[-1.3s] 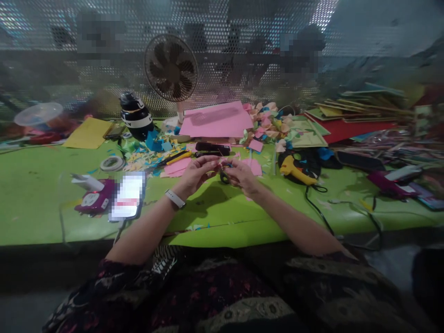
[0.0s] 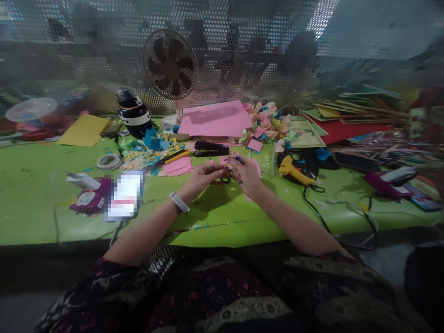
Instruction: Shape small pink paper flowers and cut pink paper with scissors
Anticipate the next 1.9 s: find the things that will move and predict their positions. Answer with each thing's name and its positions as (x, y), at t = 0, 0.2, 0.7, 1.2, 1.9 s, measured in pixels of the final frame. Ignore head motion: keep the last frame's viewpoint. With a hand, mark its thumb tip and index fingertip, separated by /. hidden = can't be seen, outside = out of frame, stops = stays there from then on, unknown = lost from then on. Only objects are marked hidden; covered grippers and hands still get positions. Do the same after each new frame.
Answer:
thin dark shaping stick: (237, 161) (236, 161) (236, 168) stops
left hand: (226, 171)/(227, 169) (226, 170)/(226, 170) (219, 164)/(218, 164) (222, 167)/(219, 167) (221, 166)/(219, 169)
right hand: (227, 158)/(231, 163) (227, 158)/(229, 163) (225, 164)/(234, 177) (223, 166)/(234, 179) (222, 168)/(232, 180)

